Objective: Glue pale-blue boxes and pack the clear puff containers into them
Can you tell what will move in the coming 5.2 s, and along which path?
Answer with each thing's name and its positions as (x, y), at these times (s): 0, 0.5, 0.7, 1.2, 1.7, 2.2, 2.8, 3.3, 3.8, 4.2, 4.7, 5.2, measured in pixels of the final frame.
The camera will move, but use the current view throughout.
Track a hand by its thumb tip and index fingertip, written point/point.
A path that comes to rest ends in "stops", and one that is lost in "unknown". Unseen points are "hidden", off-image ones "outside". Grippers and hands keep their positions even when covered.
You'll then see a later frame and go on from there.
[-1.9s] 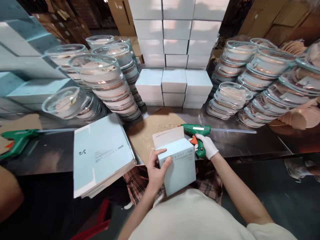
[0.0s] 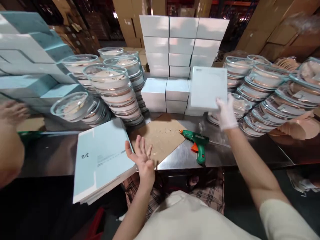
green hot glue gun: (197, 141) (197, 141) (197, 141) (197, 141) (197, 141) (197, 141) (197, 141) (204, 136) (205, 143) (206, 149) (192, 141) (197, 137)
pale-blue cardboard box: (209, 89) (203, 79) stops
pale-blue cardboard box: (102, 157) (102, 157) (105, 153) (162, 156) (174, 189) (182, 168) (182, 173) (176, 175) (181, 179) (175, 173) (173, 176) (180, 178)
left hand: (152, 161)/(128, 139) (91, 160)/(56, 159) (92, 147)/(68, 154) (148, 161)/(143, 148) (161, 188)/(166, 173) (166, 182)/(160, 164) (175, 183)/(171, 173) (171, 165)/(167, 159) (179, 163)/(176, 157) (171, 165)/(166, 159) (166, 167)/(161, 160) (167, 169)/(156, 155)
right hand: (212, 99)/(220, 92) (226, 65)/(212, 74) (228, 67)/(218, 79) (187, 150)/(183, 138) (188, 184)/(180, 187) (202, 188)/(203, 156) (200, 155)/(202, 149) (202, 146)/(206, 147) unknown

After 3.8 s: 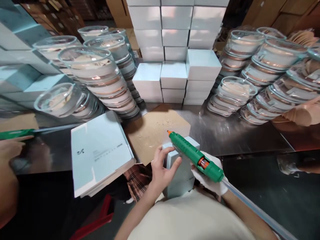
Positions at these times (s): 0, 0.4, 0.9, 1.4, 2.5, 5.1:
green hot glue gun: (205, 135) (206, 142) (191, 133) (196, 130) stops
pale-blue cardboard box: (180, 172) (173, 166) (170, 169) (179, 172) (176, 153) (178, 142)
left hand: (177, 157)/(174, 151) (168, 159)/(164, 153) (163, 162)/(158, 155) (164, 164)/(152, 149) (172, 164)/(161, 142) (187, 161)/(165, 143)

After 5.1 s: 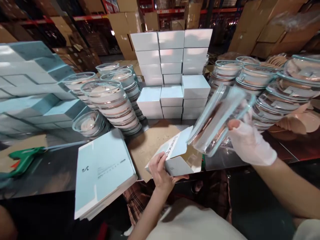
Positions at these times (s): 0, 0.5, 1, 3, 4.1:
green hot glue gun: (192, 142) (192, 142) (192, 142) (199, 161) (180, 144)
pale-blue cardboard box: (176, 153) (178, 154) hidden (177, 178) (179, 182)
left hand: (186, 173)/(164, 155) (183, 169)/(163, 148) unknown

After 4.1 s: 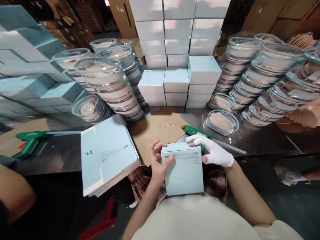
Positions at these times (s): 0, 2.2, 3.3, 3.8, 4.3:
pale-blue cardboard box: (183, 169) (177, 68) stops
pale-blue cardboard box: (108, 152) (133, 143) (176, 179) (174, 163) (183, 162)
left hand: (171, 155)/(161, 145) (121, 163)/(106, 155) (168, 183)/(173, 165) (159, 178)/(152, 160) (172, 176)/(167, 162)
right hand: (201, 159)/(188, 147) (185, 142)/(178, 133) (192, 182)/(181, 180) (207, 177)/(203, 153) (196, 158)/(197, 147)

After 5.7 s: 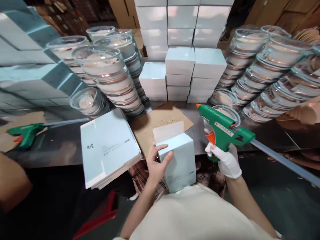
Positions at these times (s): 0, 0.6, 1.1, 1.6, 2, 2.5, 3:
green hot glue gun: (222, 130) (194, 153) (200, 132) (199, 129) stops
pale-blue cardboard box: (177, 161) (180, 165) (180, 163) (188, 166) (185, 168) (186, 169) (178, 146)
left hand: (170, 153)/(166, 149) (178, 154)/(174, 149) (173, 154)/(168, 150) (176, 155)/(166, 142) (174, 157)/(172, 153) (175, 158)/(175, 153) (146, 144)/(147, 142)
right hand: (208, 144)/(208, 138) (195, 160)/(198, 162) (199, 132)/(197, 140) (200, 141)/(188, 137) (198, 161)/(187, 151) (197, 162)/(182, 154) (201, 164)/(199, 163)

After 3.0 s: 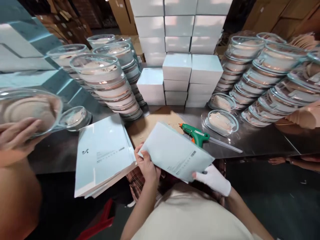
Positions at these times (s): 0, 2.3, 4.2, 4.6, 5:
green hot glue gun: (196, 135) (196, 135) (204, 154) (209, 135) (193, 133)
pale-blue cardboard box: (175, 153) (174, 142) (184, 168) stops
bunch of clear puff containers: (222, 123) (175, 143) hidden hidden hidden
left hand: (142, 150)/(144, 148) (164, 168)/(164, 146) (180, 159)/(175, 154) (174, 160)/(168, 155) (174, 162)/(168, 157)
right hand: (198, 172)/(197, 170) (200, 152)/(188, 130) (203, 164)/(206, 164) (202, 141)/(199, 142) (192, 139)/(190, 137)

